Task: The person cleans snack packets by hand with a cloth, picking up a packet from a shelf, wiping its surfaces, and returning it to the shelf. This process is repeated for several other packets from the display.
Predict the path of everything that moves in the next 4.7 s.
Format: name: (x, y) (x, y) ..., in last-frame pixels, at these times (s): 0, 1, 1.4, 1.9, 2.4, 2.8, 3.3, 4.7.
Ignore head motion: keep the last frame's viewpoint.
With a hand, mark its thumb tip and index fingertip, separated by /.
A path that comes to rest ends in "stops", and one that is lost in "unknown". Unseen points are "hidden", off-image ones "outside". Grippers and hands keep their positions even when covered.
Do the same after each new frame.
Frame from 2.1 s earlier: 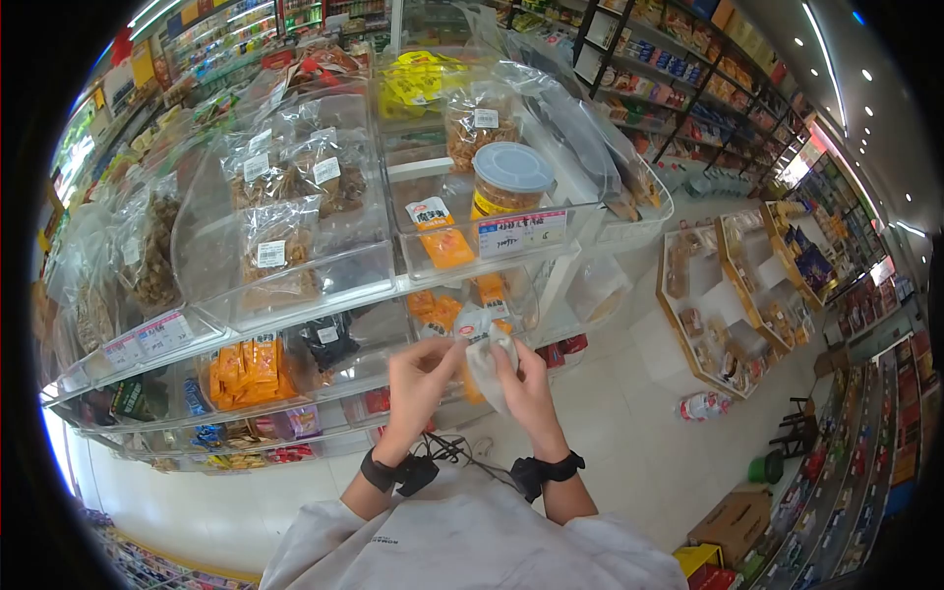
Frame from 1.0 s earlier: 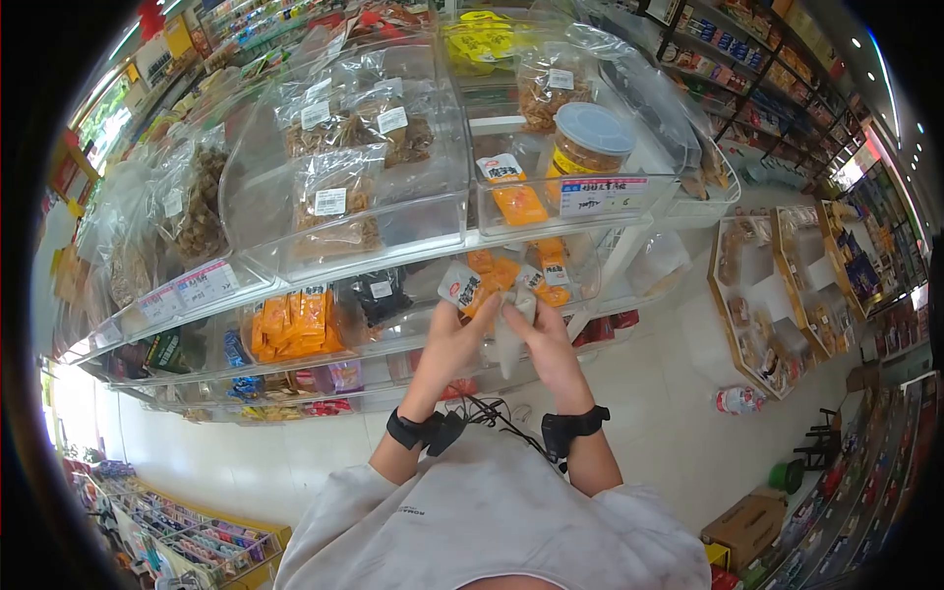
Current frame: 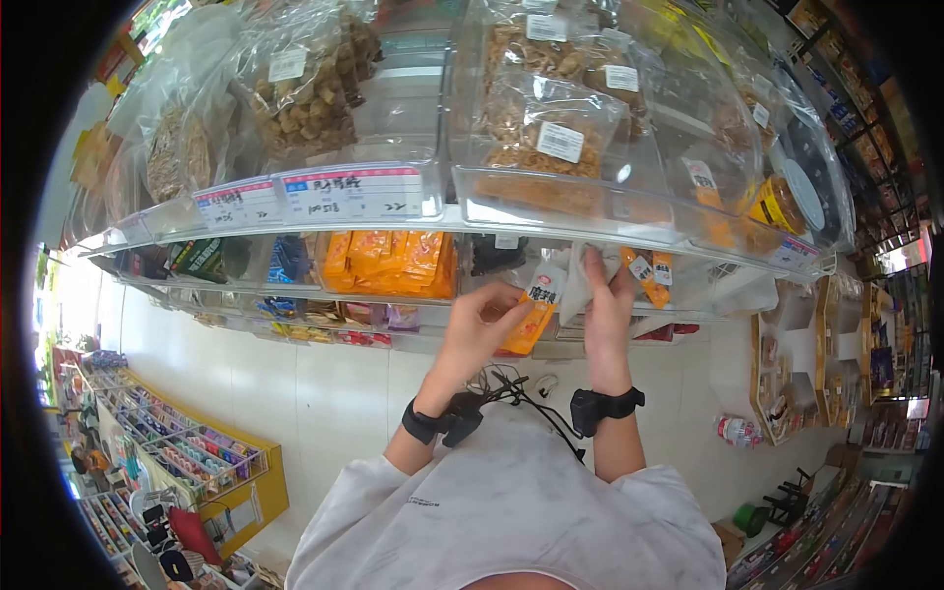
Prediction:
white cleaning cloth: (580, 283) (582, 315) (676, 346) (754, 379) (753, 366) (711, 361) (685, 383) (723, 332)
orange and white snack packet: (533, 310) (344, 252) hidden hidden hidden hidden hidden hidden
orange and white snack packet: (633, 271) (633, 271) (633, 271) (609, 252) (678, 282) (692, 360) (673, 362) (694, 337)
left hand: (528, 310)/(523, 295) (369, 242)/(361, 237) (519, 250)/(522, 249) (625, 265)/(619, 255) (683, 293)/(685, 271) (698, 369)/(698, 346) (668, 356)/(664, 342) (696, 349)/(711, 312)
right hand: (593, 252)/(585, 244) (575, 302)/(571, 292) (706, 332)/(687, 312) (775, 381)/(766, 360) (765, 367)/(761, 350) (720, 359)/(704, 346) (700, 363)/(684, 359) (732, 334)/(723, 312)

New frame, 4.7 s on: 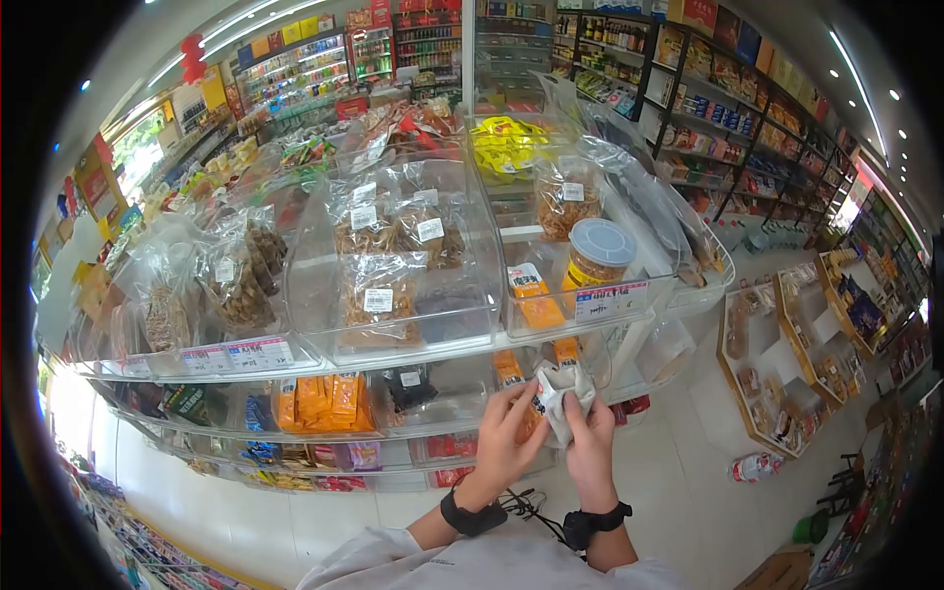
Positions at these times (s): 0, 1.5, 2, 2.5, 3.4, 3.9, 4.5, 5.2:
white cleaning cloth: (565, 395) (569, 420) (559, 419) (574, 402) (496, 410) (462, 402) (465, 412) (593, 420)
orange and white snack packet: (531, 409) (524, 396) (531, 398) (548, 378) (457, 393) (416, 423) (278, 398) hidden
left hand: (546, 418)/(538, 383) (513, 385)/(516, 384) (524, 386)/(526, 383) (545, 395)/(533, 376) (453, 402)/(453, 396) (403, 419)/(405, 417) (294, 389)/(291, 384) (499, 370)/(511, 365)
right hand: (571, 394)/(564, 379) (585, 392)/(568, 387) (567, 400)/(551, 391) (565, 404)/(569, 386) (490, 396)/(484, 394) (455, 383)/(459, 376) (464, 389)/(469, 379) (607, 397)/(606, 388)

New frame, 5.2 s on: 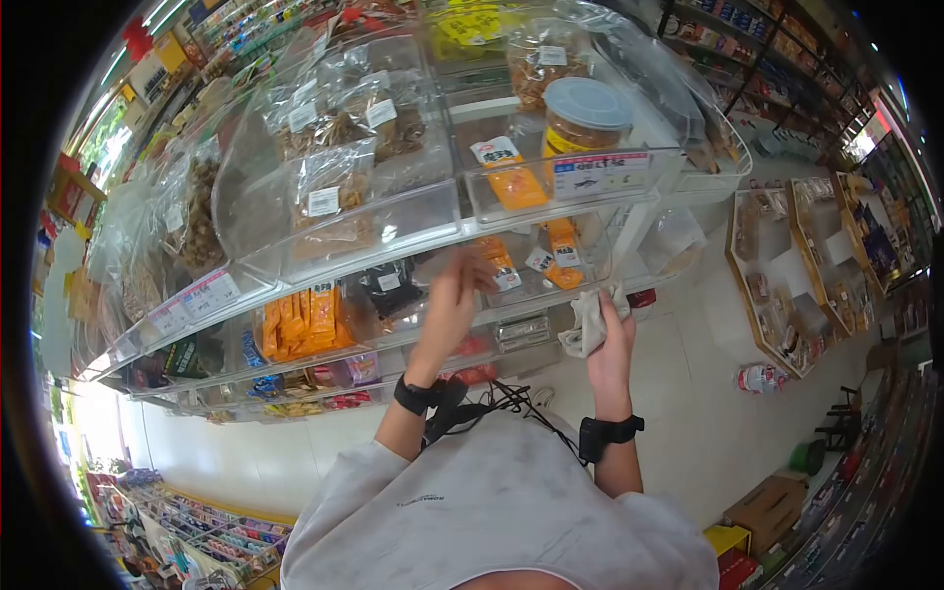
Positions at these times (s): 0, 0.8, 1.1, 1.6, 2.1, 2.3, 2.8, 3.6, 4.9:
white cleaning cloth: (590, 322) (659, 317) (611, 284) (548, 308) (563, 317) (562, 291) (556, 300) (559, 289) (566, 315)
orange and white snack packet: (553, 268) (551, 254) (582, 285) (530, 279) (530, 306) (528, 312) (521, 317) (525, 306) (535, 309)
left hand: (475, 265)/(488, 258) (558, 255)/(543, 238) (593, 286)/(587, 268) (520, 280)/(517, 274) (525, 299)/(525, 299) (524, 306)/(520, 304) (518, 314)/(509, 303) (525, 298)/(511, 263) (529, 281)/(529, 272)
right hand: (605, 295)/(604, 283) (679, 303)/(670, 294) (603, 288)/(611, 264) (533, 294)/(526, 290) (561, 293)/(546, 275) (537, 303)/(545, 280) (556, 295)/(555, 267) (550, 289)/(548, 267) (553, 306)/(549, 287)

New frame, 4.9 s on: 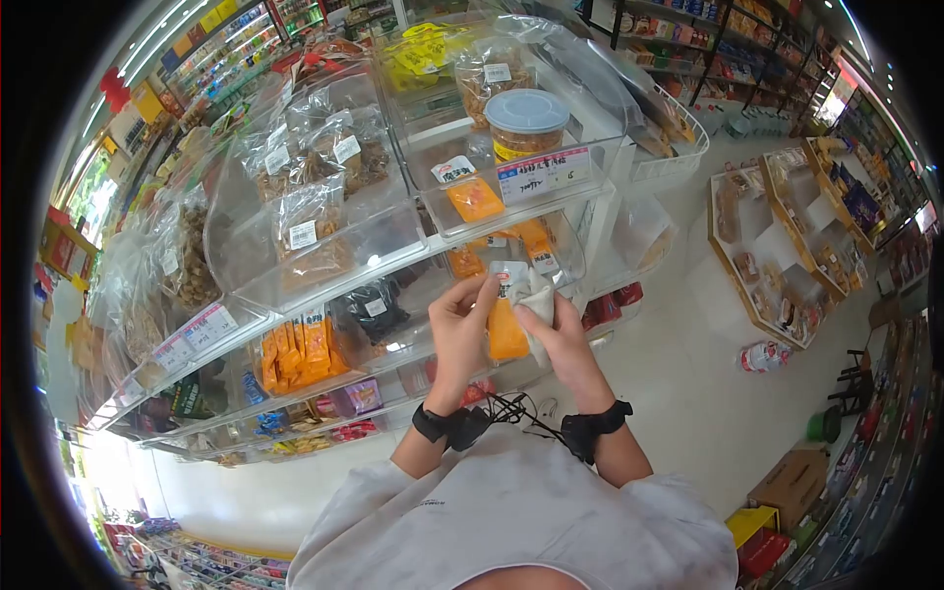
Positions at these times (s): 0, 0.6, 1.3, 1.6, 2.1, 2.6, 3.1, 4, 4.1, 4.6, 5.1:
white cleaning cloth: (537, 313) (533, 314) (397, 354) (363, 357) (407, 342) (509, 316) (621, 300) (619, 304) (607, 300) (526, 303) (503, 302)
orange and white snack packet: (507, 311) (484, 286) (366, 335) (328, 343) (319, 340) hidden hidden hidden hidden hidden hidden
orange and white snack packet: (466, 264) (466, 264) (466, 264) (466, 264) (466, 264) (466, 264) (466, 264) (514, 241) (520, 238) (500, 273) (492, 284)
left hand: (497, 285)/(497, 277) (451, 261)/(486, 274) (358, 329)/(371, 339) (314, 341)/(324, 346) (316, 317)/(304, 313) (330, 301)/(331, 300) (525, 227)/(526, 212) (516, 221)/(511, 208) (525, 243)/(532, 231) (480, 271)/(472, 253) (483, 296)/(479, 288)
right hand: (522, 306)/(518, 289) (525, 334)/(526, 294) (378, 353)/(383, 346) (347, 361)/(353, 351) (391, 336)/(397, 332) (499, 301)/(495, 298) (617, 284)/(607, 280) (641, 278)/(623, 273) (631, 274)/(612, 271) (513, 289)/(509, 282) (495, 286)/(489, 277)

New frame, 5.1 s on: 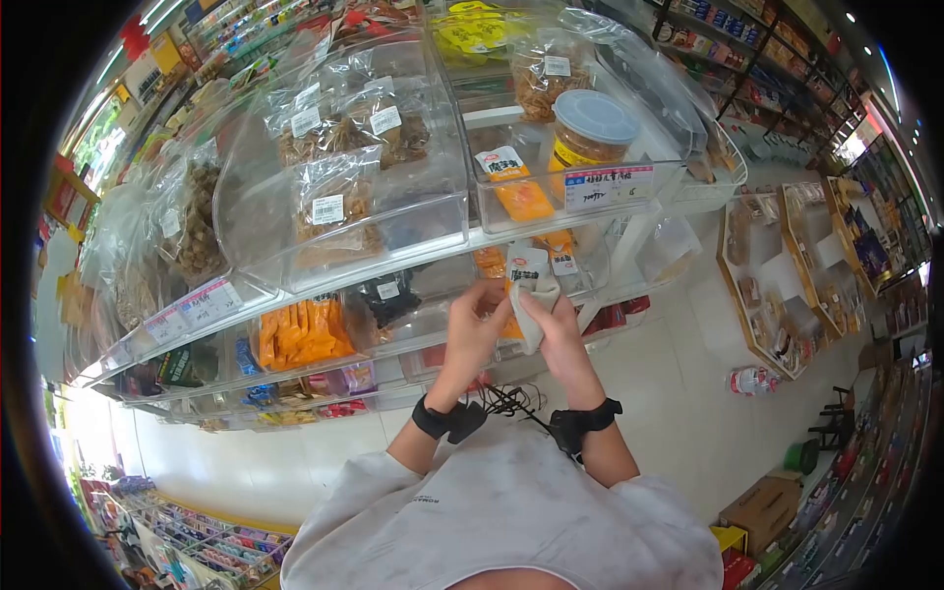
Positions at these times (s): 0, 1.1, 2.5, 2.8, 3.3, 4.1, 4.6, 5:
white cleaning cloth: (535, 307) (512, 295) (514, 319) (507, 315) (495, 296) (440, 347) (482, 339) (582, 328)
orange and white snack packet: (524, 286) (495, 291) (462, 289) (477, 292) (435, 298) (296, 324) hidden hidden
left hand: (513, 298)/(509, 288) (504, 306)/(502, 272) (448, 287)/(451, 301) (473, 298)/(470, 297) (421, 297)/(434, 308) (282, 314)/(274, 311) (315, 296)/(322, 299) (521, 262)/(523, 239)
right hand: (531, 291)/(521, 278) (513, 295)/(511, 276) (521, 285)/(505, 279) (494, 306)/(495, 296) (489, 293)/(489, 278) (422, 324)/(425, 325) (480, 300)/(477, 302) (604, 292)/(593, 290)

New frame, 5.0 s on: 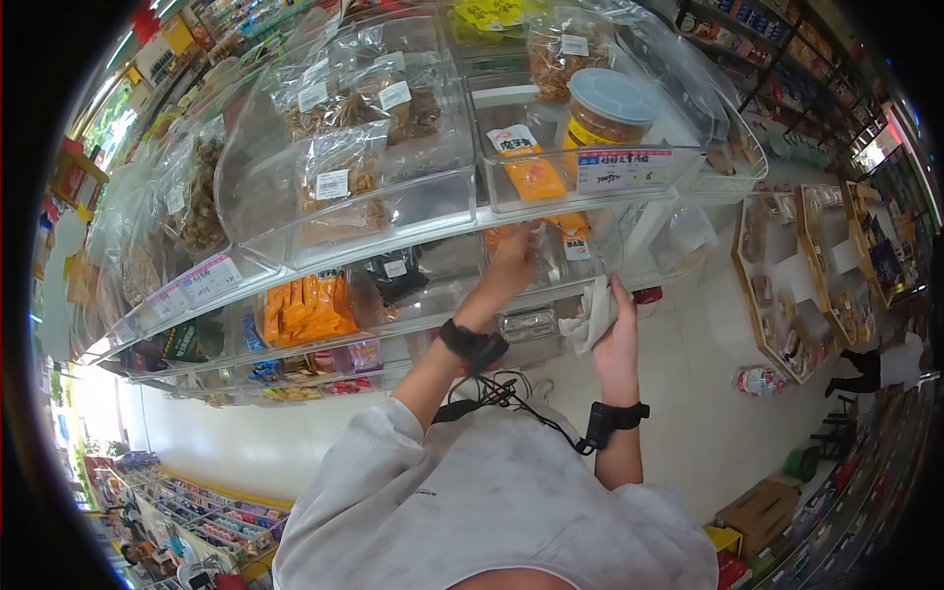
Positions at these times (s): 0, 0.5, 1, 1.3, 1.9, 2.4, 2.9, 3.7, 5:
white cleaning cloth: (592, 316) (627, 319) (613, 303) (607, 292) (594, 285) (614, 269) (588, 275) (619, 267) (592, 273)
orange and white snack packet: hidden (519, 232) (565, 241) (589, 280) (577, 276) (578, 272) (519, 266) (557, 284) (575, 253)
left hand: (532, 245)/(535, 222) (529, 260)/(528, 242) (547, 241)/(545, 224) (588, 285)/(586, 260) (571, 300)/(571, 273) (533, 286)/(528, 279) (502, 255)/(505, 241) (552, 286)/(551, 272) (566, 276)/(565, 266)
right hand: (616, 280)/(604, 277) (653, 291)/(640, 284) (648, 283)/(621, 274) (643, 265)/(614, 255) (603, 265)/(592, 254) (607, 261)/(615, 242) (575, 281)/(574, 265) (662, 255)/(634, 236) (579, 290)/(588, 269)

